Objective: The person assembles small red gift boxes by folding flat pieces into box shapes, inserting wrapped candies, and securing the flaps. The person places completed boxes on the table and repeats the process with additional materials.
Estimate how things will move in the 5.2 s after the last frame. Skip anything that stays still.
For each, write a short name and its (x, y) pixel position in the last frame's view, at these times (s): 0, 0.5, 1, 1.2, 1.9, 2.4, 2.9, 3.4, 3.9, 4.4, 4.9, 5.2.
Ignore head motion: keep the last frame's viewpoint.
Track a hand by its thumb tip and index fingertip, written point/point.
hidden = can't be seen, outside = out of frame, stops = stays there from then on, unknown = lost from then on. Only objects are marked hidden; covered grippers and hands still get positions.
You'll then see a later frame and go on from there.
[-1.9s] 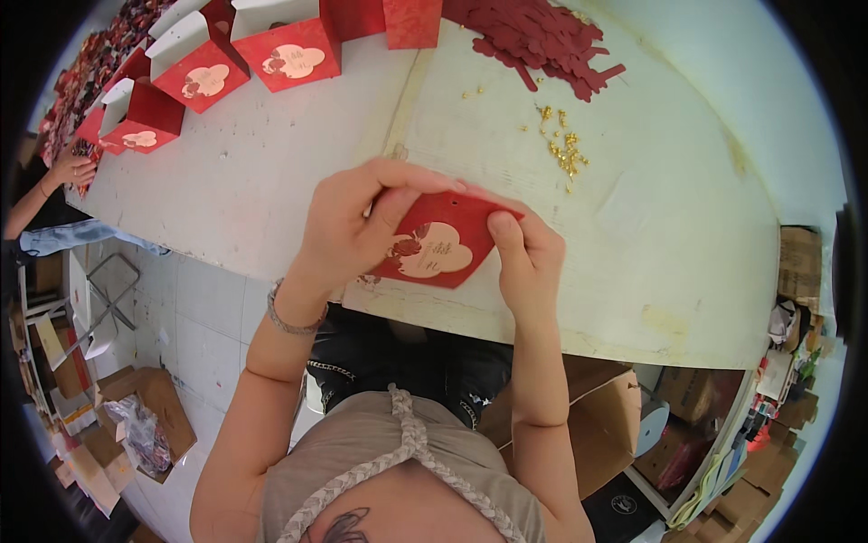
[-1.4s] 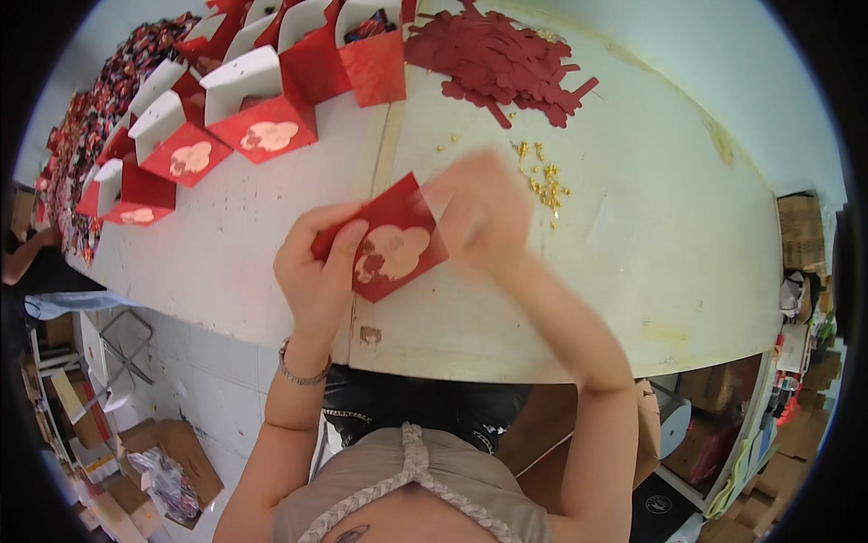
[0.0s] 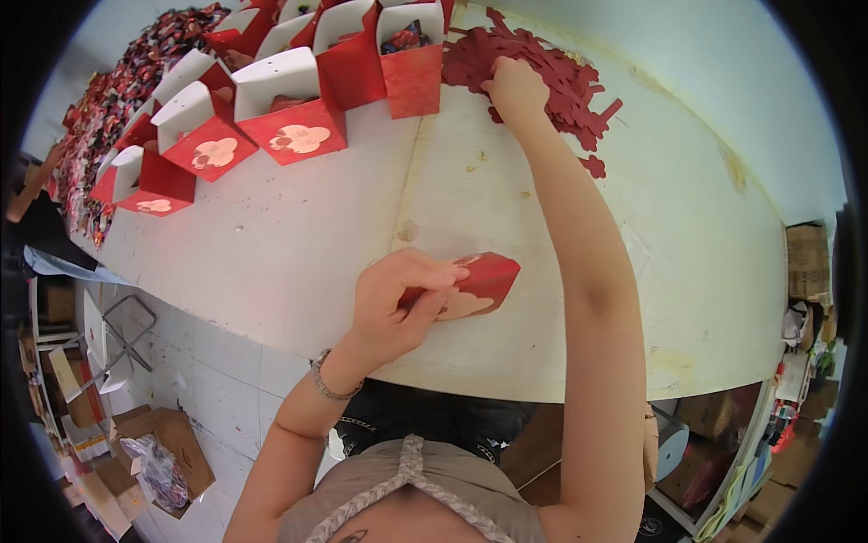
red gift box with floral label: (464, 286) (450, 288) (446, 289) (439, 281) (439, 288) (440, 287) (481, 301) (442, 289) (447, 285) (435, 282) (433, 286) (432, 292)
dark red handle strap: hidden (485, 239) (445, 218) (441, 168) (535, 254) (509, 205) (500, 219) (414, 300) (407, 306) (401, 316) (407, 335) (409, 322)
left hand: (439, 282)/(440, 279) (436, 245)/(443, 234) (426, 262)/(422, 255) (427, 253)/(422, 239) (432, 274)/(440, 257) (436, 287)/(435, 275) (432, 274)/(458, 268) (399, 291)/(417, 266) (372, 279)/(382, 266) (380, 301)/(378, 278) (405, 334)/(421, 297) (408, 333)/(406, 307)
right hand: (485, 79)/(503, 77) (484, 261)/(498, 246) (474, 171)/(474, 163) (499, 198)/(498, 187) (458, 288)/(455, 279) (466, 287)/(470, 277) (445, 298)/(462, 284) (433, 324)/(451, 309) (438, 333)/(446, 320) (437, 331)/(449, 312) (439, 342)/(444, 318) (433, 337)/(441, 306)

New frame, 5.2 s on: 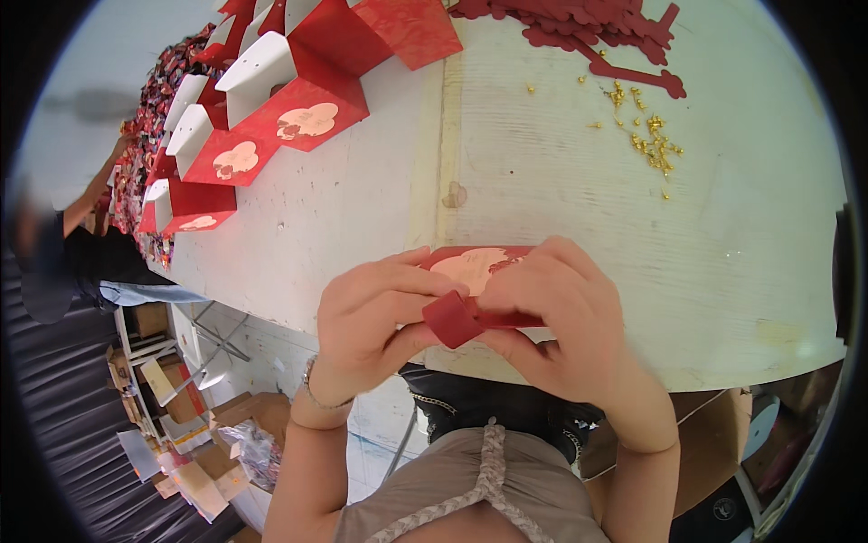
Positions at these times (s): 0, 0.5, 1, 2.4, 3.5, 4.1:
red gift box with floral label: (477, 277) (477, 306) (663, 499) hidden hidden hidden
dark red handle strap: (450, 319) (499, 299) (685, 471) hidden hidden hidden
red gift box with floral label: (296, 102) (296, 102) (296, 101) (529, 266) (513, 309) (508, 316)
left hand: (454, 329)/(447, 299) (472, 318)/(457, 307) (289, 130)/(264, 111) (491, 221)/(491, 177) (493, 243)/(508, 238) (481, 260)/(484, 222)
right hand: (481, 336)/(482, 300) (487, 324)/(499, 318) (693, 477)/(701, 465) (578, 226)/(579, 191) (561, 253)/(555, 249) (560, 277)/(545, 266)

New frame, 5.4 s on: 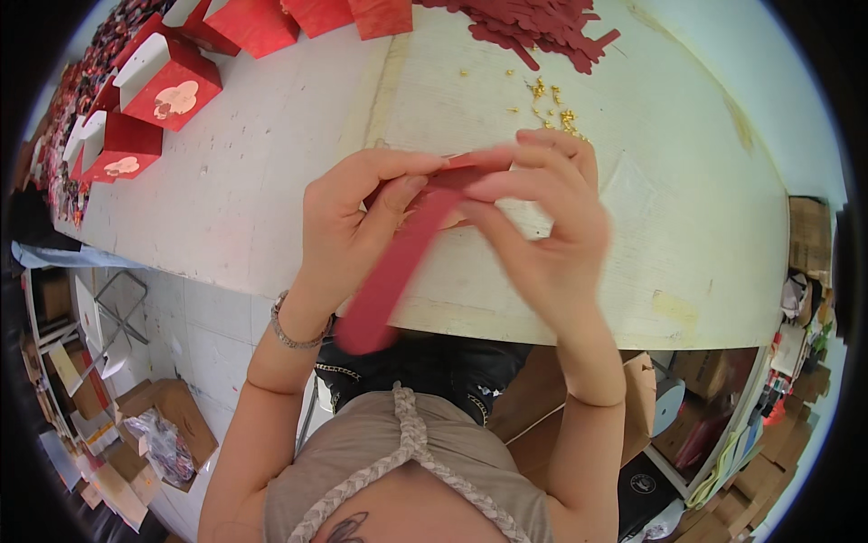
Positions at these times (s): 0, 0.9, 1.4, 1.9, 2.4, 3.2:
red gift box with floral label: (454, 190) (431, 191) (446, 182) (379, 198) (440, 178) (426, 178)
dark red handle strap: (397, 269) (355, 218) (382, 259) (443, 91) (398, 168) (389, 236)
left hand: (407, 181)/(429, 164) (402, 174)/(406, 154) (406, 187)/(413, 171) (417, 175)/(406, 169) (367, 136)/(413, 105) (381, 236)/(396, 199)
right hand: (485, 198)/(492, 184) (471, 219)/(462, 193) (444, 219)/(442, 195) (439, 200)/(451, 175) (426, 213)/(448, 196) (430, 232)/(442, 202)

